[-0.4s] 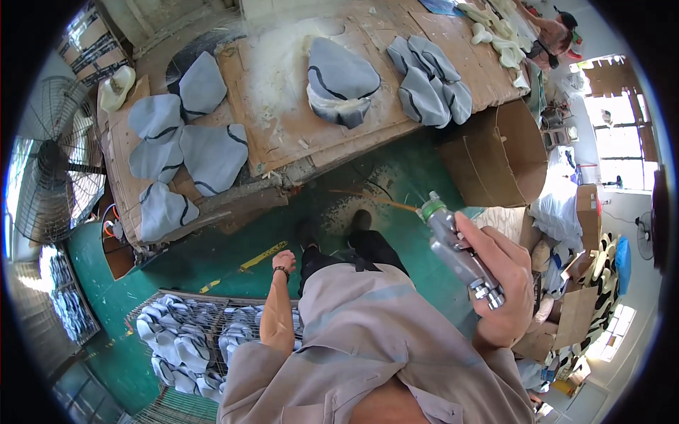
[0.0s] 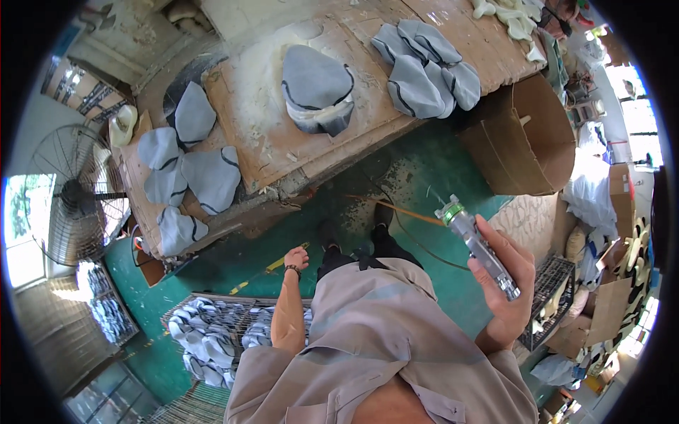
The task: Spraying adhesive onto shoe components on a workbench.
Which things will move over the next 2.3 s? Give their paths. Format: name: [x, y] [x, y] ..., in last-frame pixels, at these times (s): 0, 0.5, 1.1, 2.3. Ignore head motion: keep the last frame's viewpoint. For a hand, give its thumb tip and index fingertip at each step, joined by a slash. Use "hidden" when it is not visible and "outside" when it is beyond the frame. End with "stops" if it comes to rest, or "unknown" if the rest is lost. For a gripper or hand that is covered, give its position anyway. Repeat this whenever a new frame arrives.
metal spray gun with green collar: [475, 246] [523, 191] [519, 127] [509, 123]
left hand: [303, 252]/[302, 247] [315, 251]/[312, 247] [325, 255]/[322, 251] [278, 121]/[270, 114]
right hand: [476, 265]/[481, 220] [526, 208]/[525, 165] [528, 146]/[518, 98] [521, 154]/[503, 113]

